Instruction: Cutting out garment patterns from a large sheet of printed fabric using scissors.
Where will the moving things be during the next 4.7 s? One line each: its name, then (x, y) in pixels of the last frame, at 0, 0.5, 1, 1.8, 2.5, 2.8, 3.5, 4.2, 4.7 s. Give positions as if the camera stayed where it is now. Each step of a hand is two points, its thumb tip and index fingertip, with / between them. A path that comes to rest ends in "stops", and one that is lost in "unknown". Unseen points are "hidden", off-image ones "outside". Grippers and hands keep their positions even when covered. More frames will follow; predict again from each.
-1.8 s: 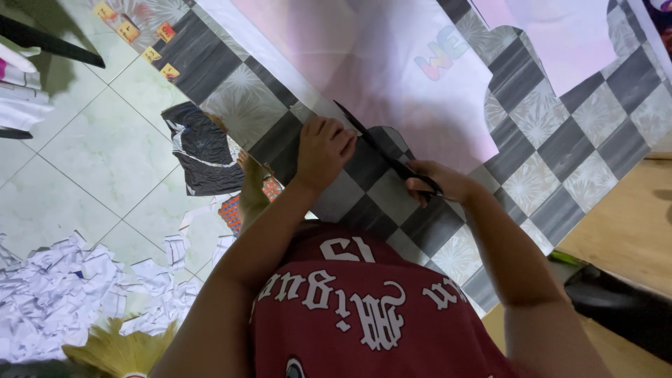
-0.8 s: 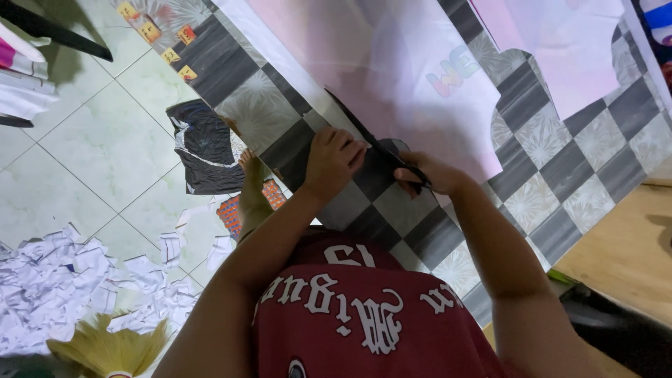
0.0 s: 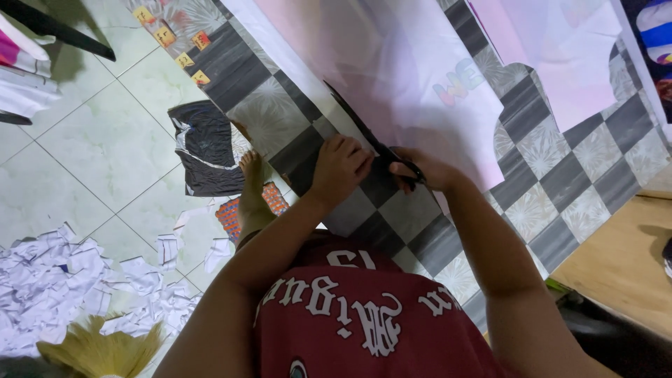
black scissors: (379, 146) (369, 137) (355, 114) (348, 109) (360, 118) (381, 141) (251, 91) outside outside
pastel pink fabric shirt panel: (376, 61) (375, 59) (374, 53) (374, 46) (365, 41) stops
white fabric edge strip: (292, 68) (288, 64) (284, 61) (281, 58) outside stops
left hand: (375, 152)/(367, 153) (372, 153)/(365, 155) (371, 153)/(362, 157) (366, 155)/(362, 154) (343, 162)/(338, 146) (164, 28)/(164, 17) outside outside outside
right hand: (385, 163)/(389, 172) (376, 160)/(380, 166) (358, 137)/(364, 147) (351, 133)/(367, 143) (364, 144)/(372, 144) (384, 180)/(390, 177) (223, 122)/(243, 140) outside outside

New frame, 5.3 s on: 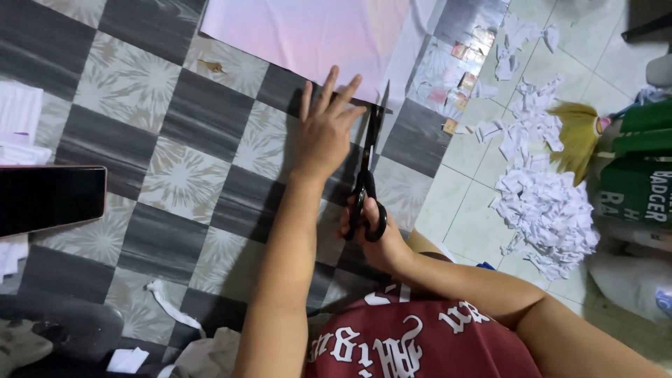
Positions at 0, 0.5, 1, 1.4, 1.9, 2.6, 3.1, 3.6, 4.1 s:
black scissors: (366, 168) (360, 164) (359, 155) (358, 150) (358, 148) (359, 145) (359, 145) (361, 145) (364, 136)
right hand: (371, 201)/(349, 203) (364, 204)/(335, 207) (363, 190)/(336, 194) (361, 183)/(337, 189) (360, 180)/(337, 188) (360, 175)/(335, 182) (359, 172)/(339, 185) (354, 172)/(341, 186) (362, 161)/(345, 175)

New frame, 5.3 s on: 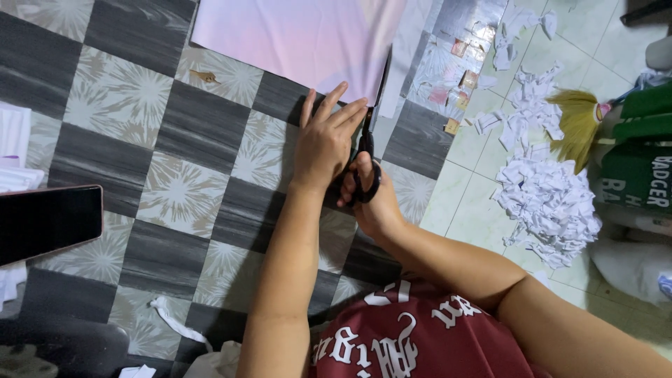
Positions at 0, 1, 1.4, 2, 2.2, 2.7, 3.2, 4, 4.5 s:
black scissors: (368, 131) (381, 96) (387, 83) (387, 72) (393, 60) (396, 49) (404, 33) (406, 23) (409, 13)
pastel pink fabric shirt panel: (297, 40) (307, 18) (309, 13) (310, 8) (311, 4) outside stops
left hand: (354, 123)/(366, 107) (348, 127)/(365, 106) (351, 120)/(366, 106) (350, 123)/(363, 112) (349, 122)/(362, 115) (338, 127)/(361, 114) (340, 125)/(358, 117) (345, 122)/(357, 118) (344, 120)/(362, 111)
right hand: (365, 154)/(353, 168) (373, 124)/(357, 142) (382, 109)/(361, 130) (376, 101)/(362, 122) (386, 89)/(366, 110) (384, 78)/(365, 100) (403, 62)/(374, 87) (401, 50)/(375, 75) (398, 37)/(378, 65)

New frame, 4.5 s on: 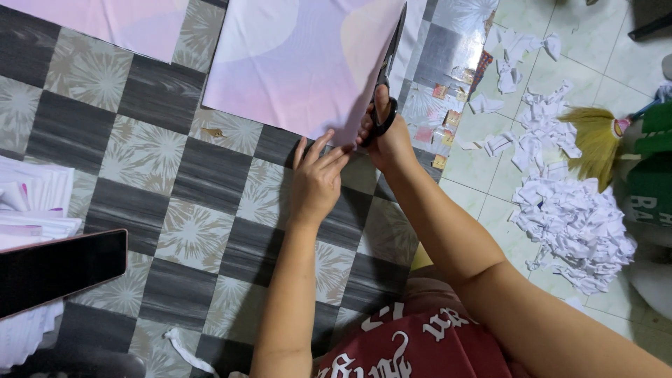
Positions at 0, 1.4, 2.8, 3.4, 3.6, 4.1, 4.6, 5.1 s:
black scissors: (384, 73) outside outside outside outside hidden hidden hidden
pastel pink fabric shirt panel: (307, 60) outside outside outside outside outside outside outside
white fabric edge strip: (411, 42) (476, 14) hidden hidden hidden hidden hidden hidden
left hand: (337, 163)/(352, 154) (480, 27)/(471, 30) (289, 124)/(269, 143) (238, 120)/(196, 102) (222, 116)/(212, 116) (106, 35)/(84, 37) (15, 20)/outside outside
right hand: (379, 90)/(366, 113) outside outside outside outside outside outside outside

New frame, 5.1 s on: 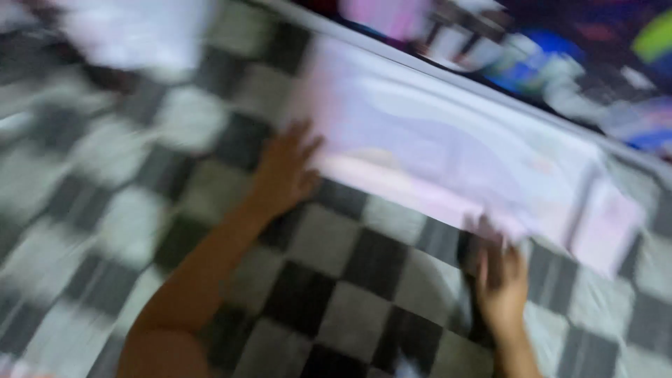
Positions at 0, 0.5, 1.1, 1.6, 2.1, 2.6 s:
white fabric sheet with bright magenta and orange print: hidden (223, 273) (211, 199) (198, 203) (207, 180) (204, 160)
left hand: (320, 172)/(321, 139) (380, 255)/(361, 238) (238, 224)/(236, 214) (220, 170)/(222, 173) (287, 64)/(292, 68) (284, 58)/(282, 61)
right hand: (484, 260)/(497, 238) outside/(584, 374) (529, 316)/(521, 305) (535, 322)/(533, 308) (533, 338)/(528, 336) (543, 335)/(531, 328)

